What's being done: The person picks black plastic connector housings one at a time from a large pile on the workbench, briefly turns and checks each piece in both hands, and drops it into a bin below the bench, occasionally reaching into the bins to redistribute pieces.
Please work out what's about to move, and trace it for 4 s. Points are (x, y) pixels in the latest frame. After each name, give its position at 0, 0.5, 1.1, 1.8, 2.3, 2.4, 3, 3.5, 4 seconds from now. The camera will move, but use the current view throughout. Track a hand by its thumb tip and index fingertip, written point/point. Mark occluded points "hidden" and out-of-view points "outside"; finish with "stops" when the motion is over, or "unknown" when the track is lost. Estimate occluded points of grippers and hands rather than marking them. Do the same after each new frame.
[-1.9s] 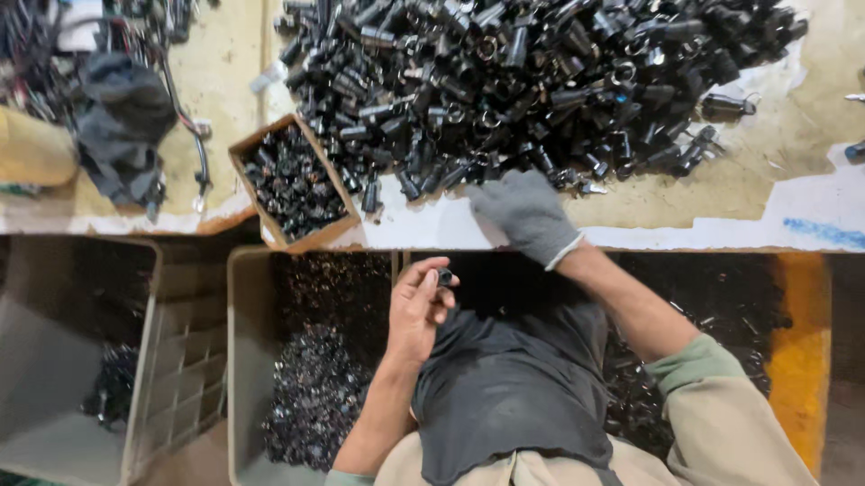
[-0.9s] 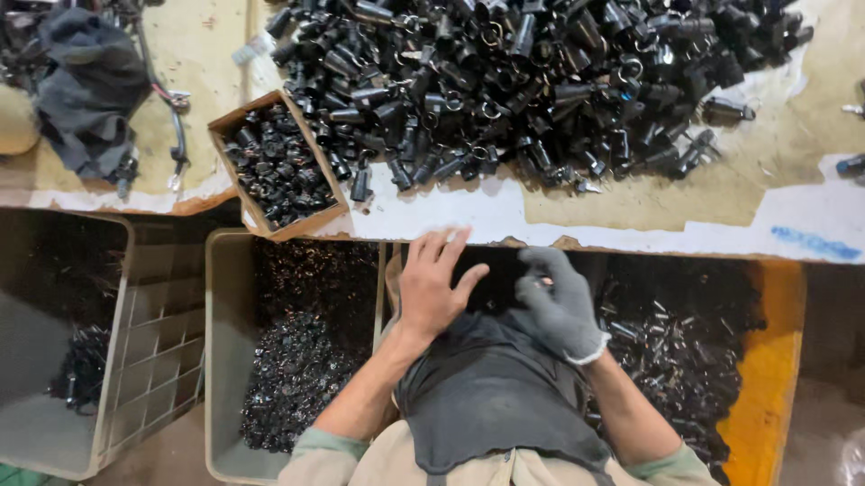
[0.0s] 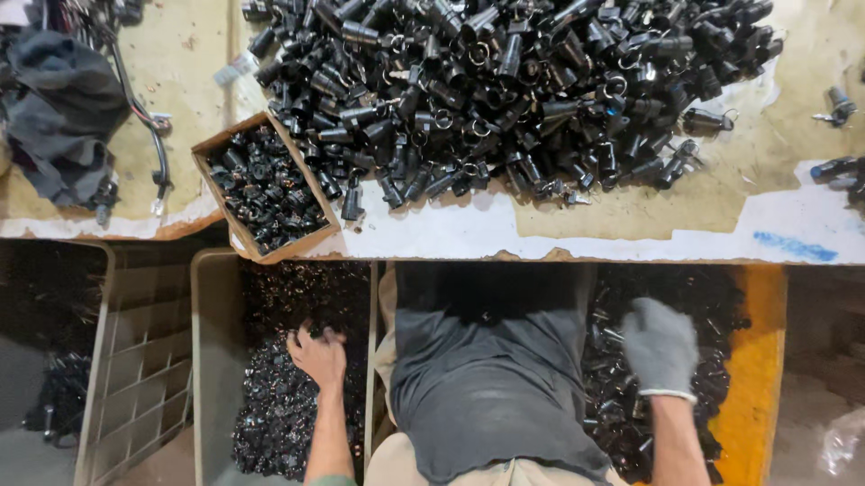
handful of small black switch inserts: hidden hidden hidden (339, 313) (466, 314) (474, 315) (476, 304) (447, 329) (464, 330)
black connector housing: hidden hidden (494, 201) (506, 304) (502, 314) (507, 316) (509, 311) (601, 292) hidden
left hand: (328, 314)/(319, 310) (398, 376)/(379, 334) (376, 347)/(375, 338) (319, 289)/(326, 275) (495, 325)/(489, 312) (501, 325)/(495, 311) (504, 312)/(507, 303) (445, 300)/(458, 298) (462, 301)/(474, 291)
right hand: (628, 311)/(631, 300) (493, 192)/(502, 173) (503, 213)/(501, 201) (480, 304)/(496, 302) (496, 327)/(498, 284) (496, 329)/(498, 282) (508, 322)/(509, 268) (594, 284)/(596, 270) (511, 202)/(533, 197)

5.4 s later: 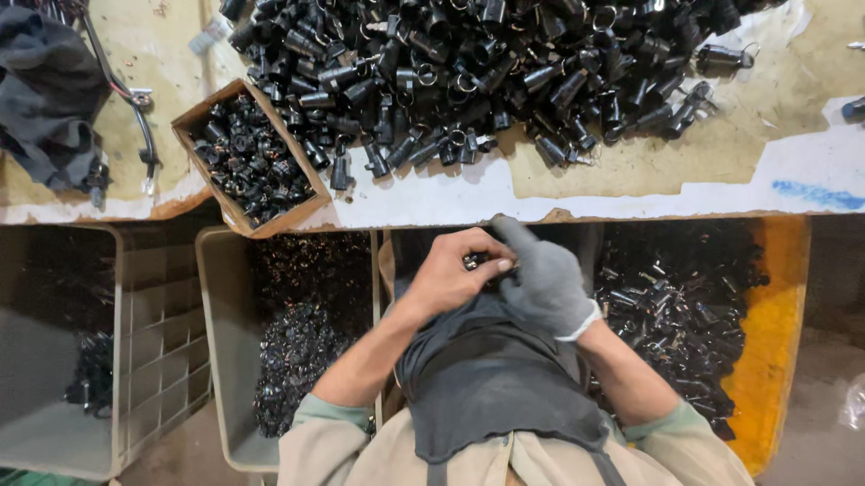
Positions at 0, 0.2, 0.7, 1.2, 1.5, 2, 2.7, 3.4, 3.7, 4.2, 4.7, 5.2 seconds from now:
handful of small black switch inserts: (476, 259) (445, 253) (466, 262) (453, 248) (468, 270) (451, 283) (472, 267) (462, 295) (442, 283) (444, 252) (461, 265) (467, 266)
black connector housing: (510, 270) (595, 276) hidden hidden hidden hidden hidden hidden hidden hidden hidden hidden
black connector housing: (550, 150) (550, 150) (550, 150) (550, 150) (550, 150) (603, 217) (507, 268) hidden hidden hidden hidden hidden
black connector housing: hidden hidden hidden hidden hidden hidden hidden hidden (504, 113) (508, 248) (503, 260) (503, 267)
left hand: (504, 264)/(503, 253) (444, 219)/(464, 221) (451, 233)/(474, 226) (438, 219)/(454, 205) (460, 238)/(477, 233) (450, 256)/(456, 246) (502, 267)/(502, 255) (460, 263)/(474, 260) (427, 255)/(451, 247) (467, 246)/(465, 240) (495, 265)/(494, 253) (499, 268)/(494, 258)
right hand: (506, 273)/(505, 225) (598, 264)/(589, 258) (675, 269)/(681, 263) (479, 303)/(473, 281) (539, 182)/(554, 155) (571, 205)/(589, 194) (501, 268)/(503, 225) (556, 201)/(564, 175) (498, 121)/(509, 97) (491, 248)/(508, 235) (491, 269)/(500, 235) (496, 275)/(495, 221)

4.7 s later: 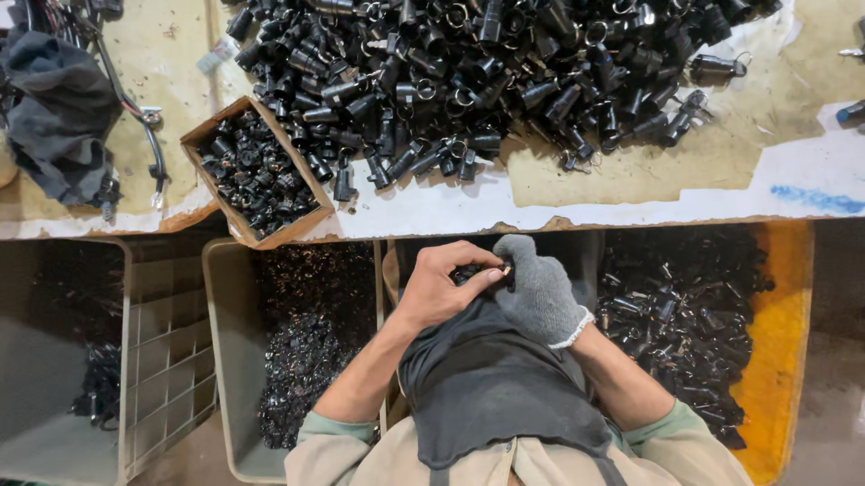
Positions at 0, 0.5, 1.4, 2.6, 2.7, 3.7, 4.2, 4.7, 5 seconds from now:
handful of small black switch inserts: (465, 274) (471, 275) (463, 307) (471, 265) (469, 265) (473, 284) (451, 286) (447, 298) (435, 287)
black connector housing: (484, 142) (484, 142) (484, 142) (505, 271) (505, 270) (507, 281) hidden hidden hidden
black connector housing: (468, 166) (468, 166) (468, 166) (468, 166) (468, 166) (468, 166) (468, 166) (472, 177) (524, 229)
left hand: (499, 273)/(498, 262) (502, 276)/(498, 267) (465, 270)/(483, 270) (496, 270)/(494, 253) (499, 271)/(493, 252) (502, 282)/(503, 271) (450, 255)/(466, 245) (448, 277)/(454, 259) (434, 267)/(443, 252)
right hand: (495, 278)/(503, 244) (500, 283)/(498, 230) (597, 267)/(597, 255) (494, 275)/(498, 247) (493, 275)/(501, 250) (501, 290)/(500, 239) (588, 269)/(586, 257) (461, 174)/(471, 165) (519, 209)/(530, 201)

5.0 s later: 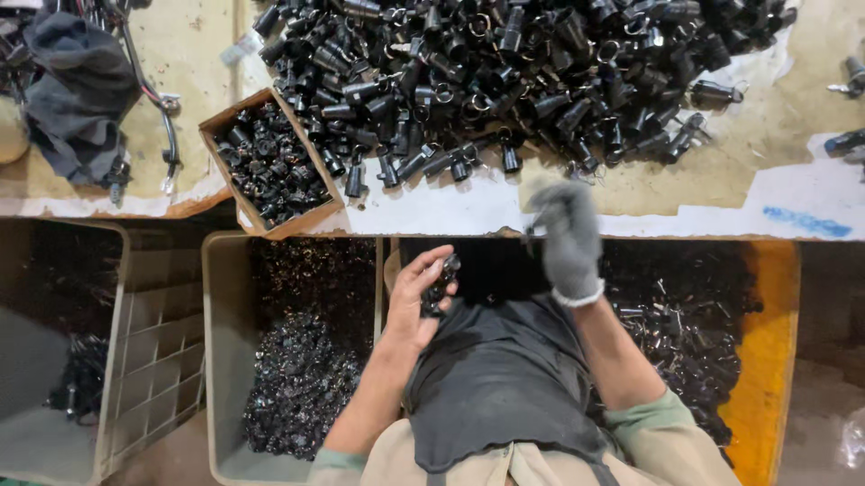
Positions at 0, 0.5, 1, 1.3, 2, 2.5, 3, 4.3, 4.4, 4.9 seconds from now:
handful of small black switch inserts: (439, 285) (473, 279) (449, 300) (464, 283) (474, 271) (434, 266) (461, 297) (470, 282) (471, 286) (440, 290)
black connector housing: (535, 227) (500, 280) hidden hidden hidden hidden hidden hidden hidden hidden
black connector housing: (510, 157) (510, 157) (510, 157) (503, 165) (510, 269) hidden hidden hidden hidden hidden
black connector housing: hidden hidden hidden hidden hidden hidden (580, 136) (503, 283) (507, 289) hidden
left hand: (440, 265)/(449, 251) (501, 281)/(503, 268) (439, 261)/(455, 262) (459, 260)/(470, 245) (507, 272)/(508, 260) (436, 244)/(448, 238) (453, 272)/(465, 262) (499, 284)/(498, 273) (498, 285)/(498, 273) (432, 259)/(451, 256)
right hand: (529, 211)/(539, 204) (499, 282)/(496, 240) (597, 275)/(600, 268) (500, 174)/(513, 156) (501, 274)/(507, 240) (567, 269)/(562, 256) (563, 150)/(583, 130) (490, 289)/(497, 254) (491, 292)/(494, 248) (598, 278)/(594, 267)

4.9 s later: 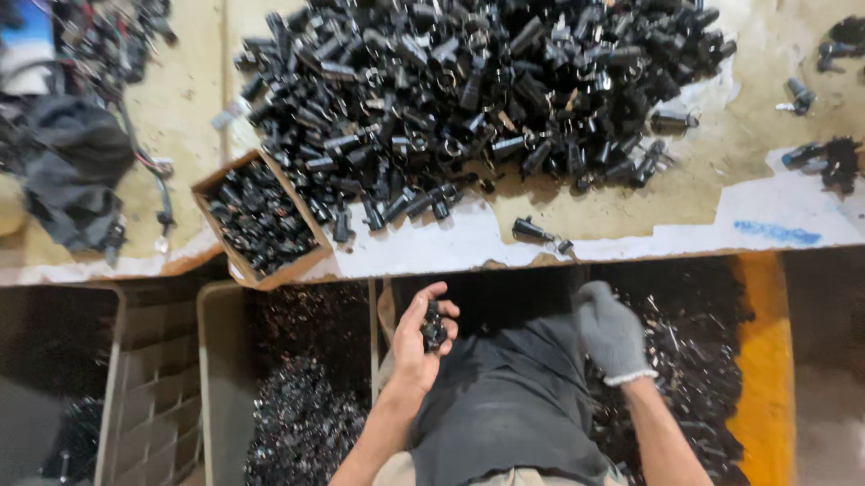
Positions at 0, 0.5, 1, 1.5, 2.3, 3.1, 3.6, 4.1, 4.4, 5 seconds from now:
handful of small black switch inserts: (432, 328) (432, 313) (442, 305) (425, 332) (445, 308) (449, 314) (454, 302) (464, 360) (446, 311) (443, 305)
black connector housing: (531, 232) (527, 236) (488, 312) hidden hidden hidden hidden hidden hidden hidden
black connector housing: hidden hidden hidden hidden (566, 139) (492, 310) (488, 303) hidden hidden hidden
left hand: (422, 298)/(441, 293) (425, 298)/(435, 284) (474, 305)/(468, 301) (422, 290)/(440, 292) (443, 278)/(458, 278) (476, 310)/(473, 303) (478, 301)/(477, 292) (470, 328)/(481, 333) (466, 298)/(472, 296) (455, 302)/(456, 297)
right hand: (586, 303)/(582, 292) (516, 239)/(527, 220) (480, 311)/(491, 292) (609, 201)/(625, 190) (551, 124)/(559, 119) (484, 313)/(489, 288) (486, 309)/(475, 266) (616, 313)/(613, 309) (623, 274)/(630, 263) (596, 244)/(591, 219)

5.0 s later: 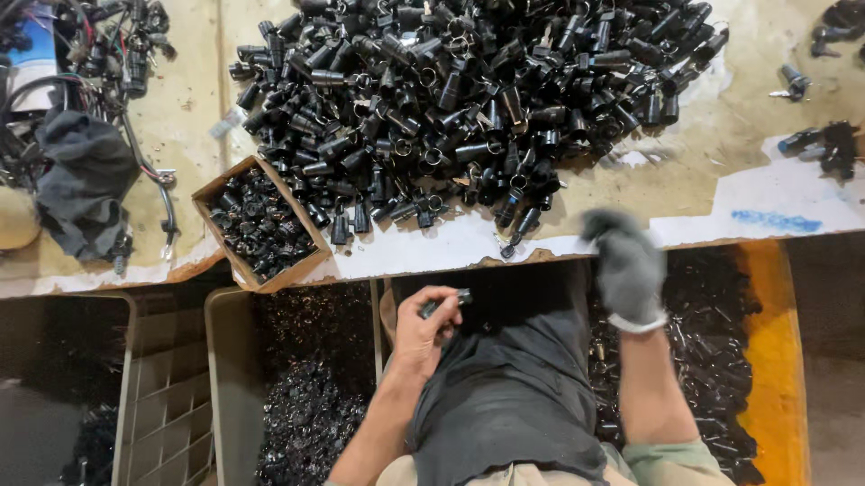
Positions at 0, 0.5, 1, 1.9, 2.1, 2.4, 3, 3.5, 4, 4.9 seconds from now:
handful of small black switch inserts: (443, 304) (471, 311) (466, 304) (466, 307) (452, 308) (450, 302) (467, 303) (447, 311) (448, 303) (455, 315)
black connector housing: (595, 232) (499, 309) (496, 311) hidden hidden hidden hidden hidden hidden hidden
black connector housing: (526, 223) (526, 223) (526, 223) (526, 223) (525, 215) (534, 269) (505, 302) hidden hidden hidden
black connector housing: hidden hidden hidden hidden hidden hidden hidden hidden (559, 299) (632, 232)
left hand: (455, 301)/(456, 296) (498, 308)/(499, 298) (496, 312)/(494, 304) (466, 298)/(463, 298) (448, 310)/(445, 306) (460, 302)/(459, 298) (491, 300)/(493, 291) (460, 312)/(459, 307) (462, 297)/(463, 287) (446, 304)/(448, 311)
right hand: (592, 238)/(587, 213) (497, 320)/(491, 264) (494, 317)/(486, 266) (545, 253)/(569, 232) (517, 215)/(538, 197) (528, 288)/(526, 252) (501, 308)/(497, 269) (624, 314)/(621, 305) (548, 319)/(551, 285) (624, 234)/(638, 229)

